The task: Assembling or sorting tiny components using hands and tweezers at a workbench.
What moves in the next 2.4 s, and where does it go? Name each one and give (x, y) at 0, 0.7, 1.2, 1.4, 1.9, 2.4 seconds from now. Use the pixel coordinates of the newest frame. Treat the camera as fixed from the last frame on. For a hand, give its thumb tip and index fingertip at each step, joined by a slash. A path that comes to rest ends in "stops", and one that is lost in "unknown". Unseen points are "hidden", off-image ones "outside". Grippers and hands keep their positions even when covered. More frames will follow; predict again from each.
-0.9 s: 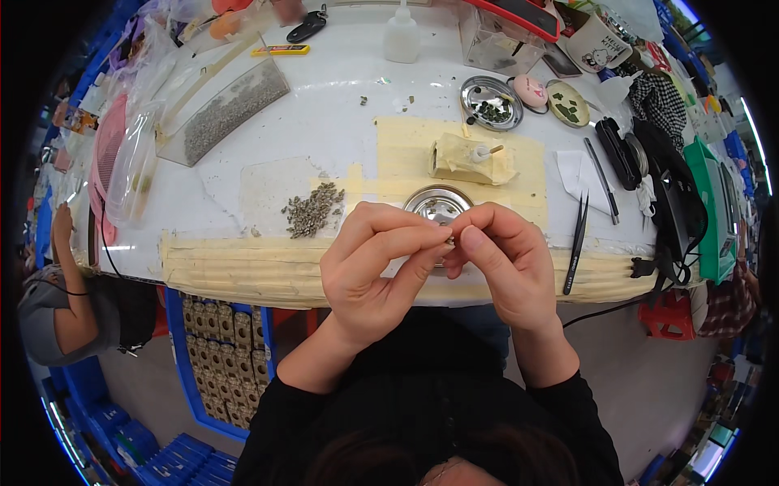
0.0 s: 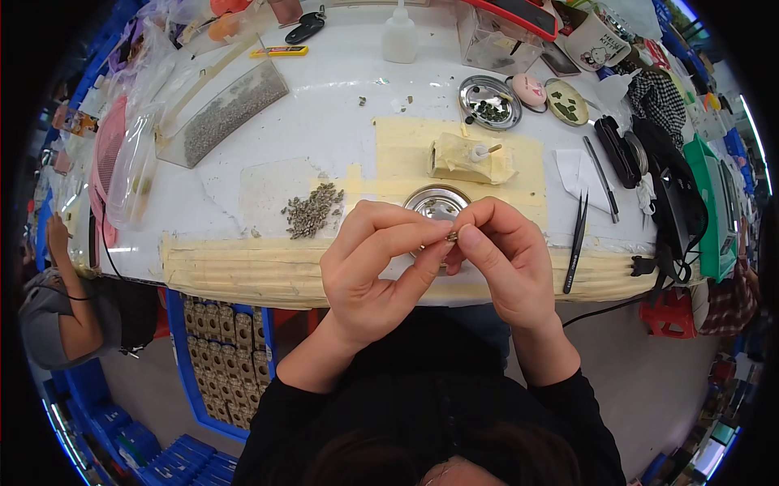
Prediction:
tiny metal jewelry component: (452, 236) (452, 242) (453, 244) (451, 241) (442, 209) (434, 212)
thin glue applicator needle: (493, 148) (493, 148) (493, 148) (493, 148) (493, 148) (510, 169)
left hand: (440, 243)/(441, 228) (443, 249)/(444, 231) (442, 252)/(444, 231) (440, 250)/(442, 230) (431, 216)/(432, 200) (424, 221)/(424, 203)
right hand: (463, 233)/(452, 233) (456, 237)/(454, 239) (461, 237)/(456, 246) (461, 239)/(457, 245) (516, 164)/(521, 150) (519, 171)/(528, 162)

